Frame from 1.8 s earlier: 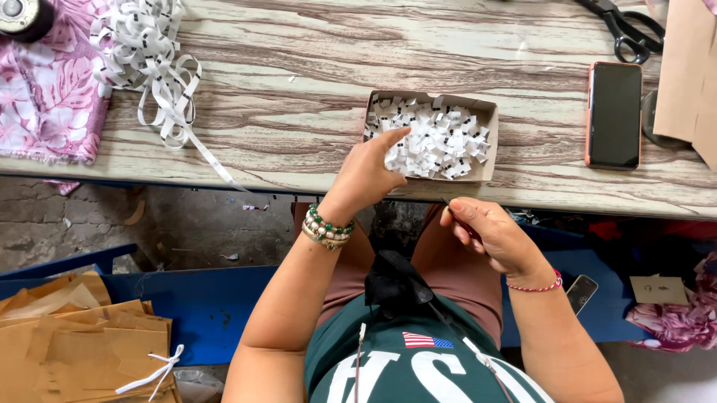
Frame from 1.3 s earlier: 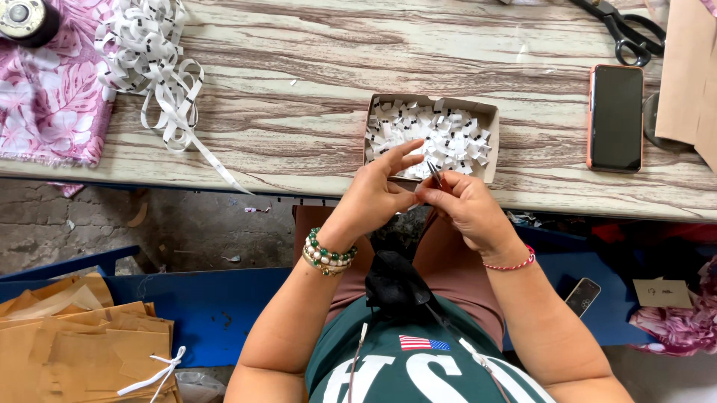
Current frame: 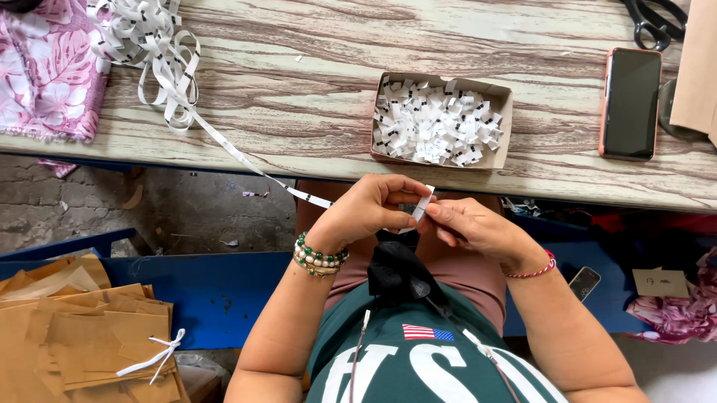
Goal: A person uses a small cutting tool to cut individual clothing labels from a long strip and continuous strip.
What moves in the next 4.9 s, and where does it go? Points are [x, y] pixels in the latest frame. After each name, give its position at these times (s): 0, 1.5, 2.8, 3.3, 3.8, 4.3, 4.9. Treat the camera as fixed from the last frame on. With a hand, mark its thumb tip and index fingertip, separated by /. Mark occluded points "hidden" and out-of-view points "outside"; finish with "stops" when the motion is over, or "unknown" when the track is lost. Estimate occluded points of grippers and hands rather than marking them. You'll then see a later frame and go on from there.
small red thread snips: [431, 210] [455, 174] [434, 211] [438, 198] [461, 170] [450, 158] [443, 215]
left hand: [418, 225]/[431, 194] [420, 188]/[432, 118] [420, 225]/[434, 196] [424, 207]/[439, 175] [413, 177]/[418, 116] [421, 201]/[428, 170] [416, 214]/[431, 183]
right hand: [425, 199]/[437, 235] [439, 182]/[436, 181] [429, 202]/[439, 234] [437, 194]/[437, 223] [448, 175]/[443, 184] [430, 169]/[434, 171] [435, 193]/[440, 229]

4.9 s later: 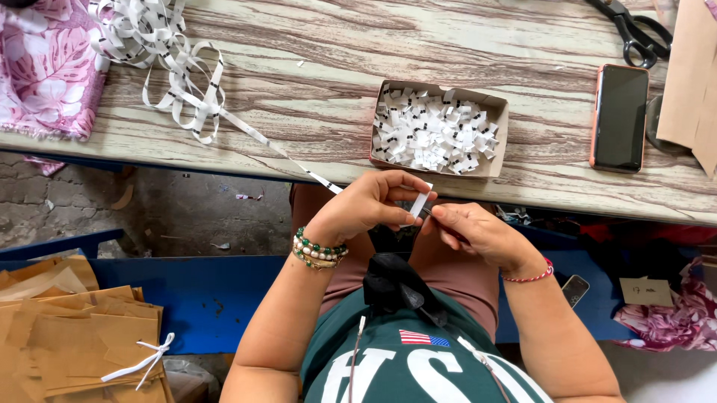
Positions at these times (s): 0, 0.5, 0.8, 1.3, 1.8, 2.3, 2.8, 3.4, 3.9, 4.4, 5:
long white label strip: [164, 54] [167, 54] [169, 49] [164, 41] [167, 42] [176, 46] [183, 49] [180, 45] [183, 54] [183, 59] [185, 61]
small red thread snips: [441, 222] [429, 212] [430, 206] [473, 207] [456, 164] [450, 206] [435, 210] [454, 206] [453, 168] [443, 212] [428, 213]
left hand: [415, 221]/[430, 191] [415, 224]/[431, 194] [417, 216]/[436, 186] [411, 171]/[419, 121] [422, 204]/[432, 177] [417, 215]/[433, 184] [418, 221]/[434, 190] [419, 178]/[426, 123] [421, 210]/[432, 170] [415, 220]/[431, 188] [414, 224]/[432, 193]
right hand: [434, 200]/[438, 236] [424, 203]/[429, 232] [427, 198]/[427, 226] [466, 182]/[456, 205] [437, 173]/[439, 176] [451, 192]/[444, 219] [428, 197]/[432, 229] [449, 186]/[442, 214] [435, 180]/[435, 180] [443, 200]/[436, 227] [424, 205]/[426, 234]

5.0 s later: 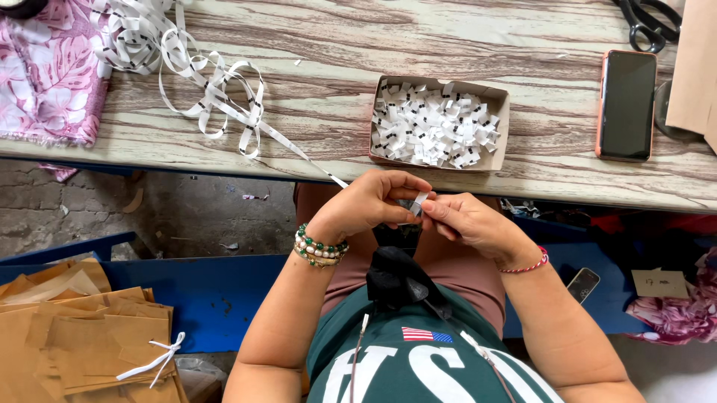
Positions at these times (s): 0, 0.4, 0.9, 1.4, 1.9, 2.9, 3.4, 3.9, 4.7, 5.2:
long white label strip: [181, 65] [180, 57] [179, 58] [187, 59] [191, 62] [197, 64] [194, 64] [191, 64] [196, 66] [201, 71]
small red thread snips: [429, 209] [444, 197] [446, 171] [460, 166] [443, 211] [436, 208] [438, 191] [448, 170] [450, 205] [433, 201]
left hand: [415, 220]/[432, 188] [424, 182]/[430, 133] [428, 193]/[432, 136] [414, 204]/[427, 178] [418, 211]/[429, 181] [417, 213]/[431, 184] [419, 185]/[429, 148] [423, 190]/[427, 137] [414, 202]/[431, 165] [415, 211]/[433, 174]
right hand: [424, 200]/[428, 230] [445, 188]/[440, 215] [426, 180]/[427, 183] [450, 170]/[445, 180] [433, 189]/[427, 219] [427, 191]/[428, 221] [437, 181]/[433, 211] [433, 178]/[431, 179] [446, 181]/[437, 207] [425, 188]/[428, 219]

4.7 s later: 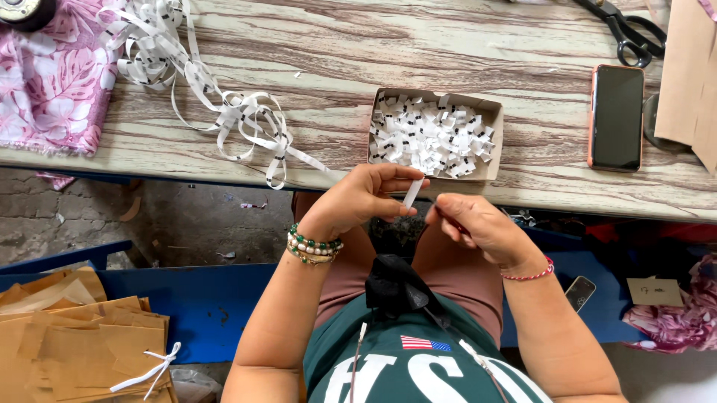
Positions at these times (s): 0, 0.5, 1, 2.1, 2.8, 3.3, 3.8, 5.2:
long white label strip: [199, 81] [203, 85] [205, 90] [210, 89] [211, 91] [210, 91] [206, 89] [200, 94]
small red thread snips: [446, 215] [429, 211] [434, 212] [442, 211] [440, 209] [447, 212] [456, 205] [432, 206]
left hand: [410, 212]/[427, 176] [411, 221]/[429, 184] [408, 220]/[426, 182] [416, 215]/[439, 178] [420, 214]/[444, 179] [420, 212]/[447, 173] [407, 177]/[420, 137] [409, 212]/[428, 180]
right hand: [442, 192]/[433, 217] [422, 198]/[425, 228] [425, 194]/[425, 225] [431, 192]/[432, 222] [429, 193]/[431, 222] [436, 192]/[437, 220] [450, 185]/[444, 212] [421, 189]/[425, 220]

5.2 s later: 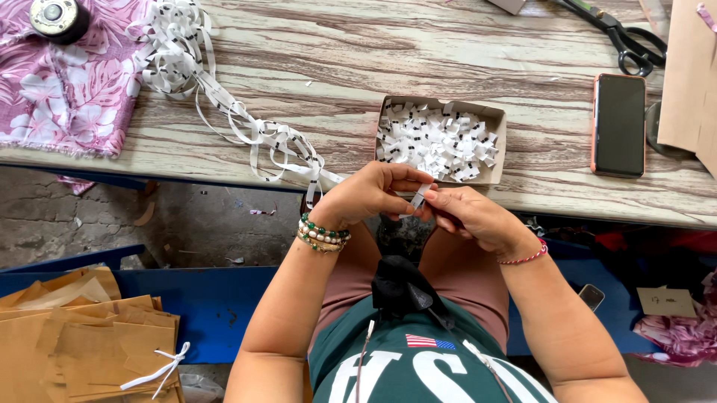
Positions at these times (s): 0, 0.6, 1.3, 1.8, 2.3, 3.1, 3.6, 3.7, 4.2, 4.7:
long white label strip: [220, 98] [217, 92] [194, 96] [212, 82] [198, 53] [183, 53] [186, 53] stops
small red thread snips: [437, 206] [462, 203] [505, 192] hidden hidden [459, 169] [452, 210] [447, 211] [439, 209] [446, 193]
left hand: [415, 212]/[434, 182] [406, 171]/[418, 128] [320, 164]/[335, 152] [206, 88]/[216, 78] outside [436, 207]/[439, 180] [426, 210]/[436, 178] [427, 215]/[439, 180] [427, 216]/[440, 184] [429, 199]/[443, 163]
right hand: [426, 189]/[430, 220] [454, 183]/[447, 207] [488, 190]/[491, 190] unknown

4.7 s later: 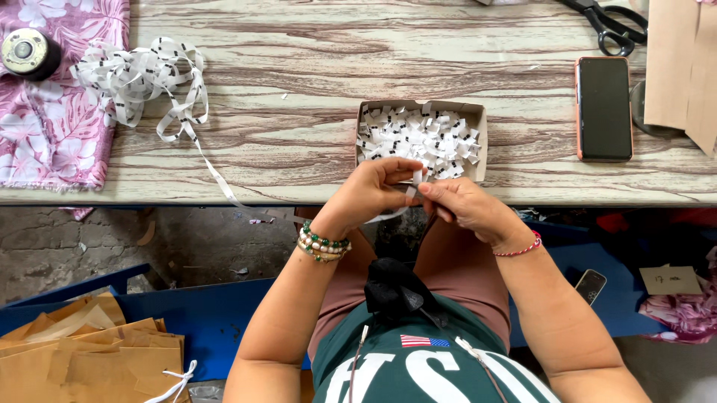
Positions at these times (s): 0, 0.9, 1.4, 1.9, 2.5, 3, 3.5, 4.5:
small red thread snips: [429, 195] [432, 167] [429, 220] [420, 212] [447, 179] [439, 171] [430, 224] [454, 207]
left hand: [412, 203]/[423, 165] [400, 211]/[410, 188] [401, 223]/[414, 192] [402, 222]/[416, 190] [406, 191]/[413, 132] [403, 212]/[414, 189] [406, 228]/[418, 194] [404, 189]/[407, 127]
right hand: [421, 184]/[423, 211] [414, 177]/[417, 181] [416, 202]/[417, 230] [411, 201]/[417, 227] [435, 183]/[434, 193] [426, 178]/[428, 189] [419, 205]/[420, 235] [441, 187]/[437, 201]

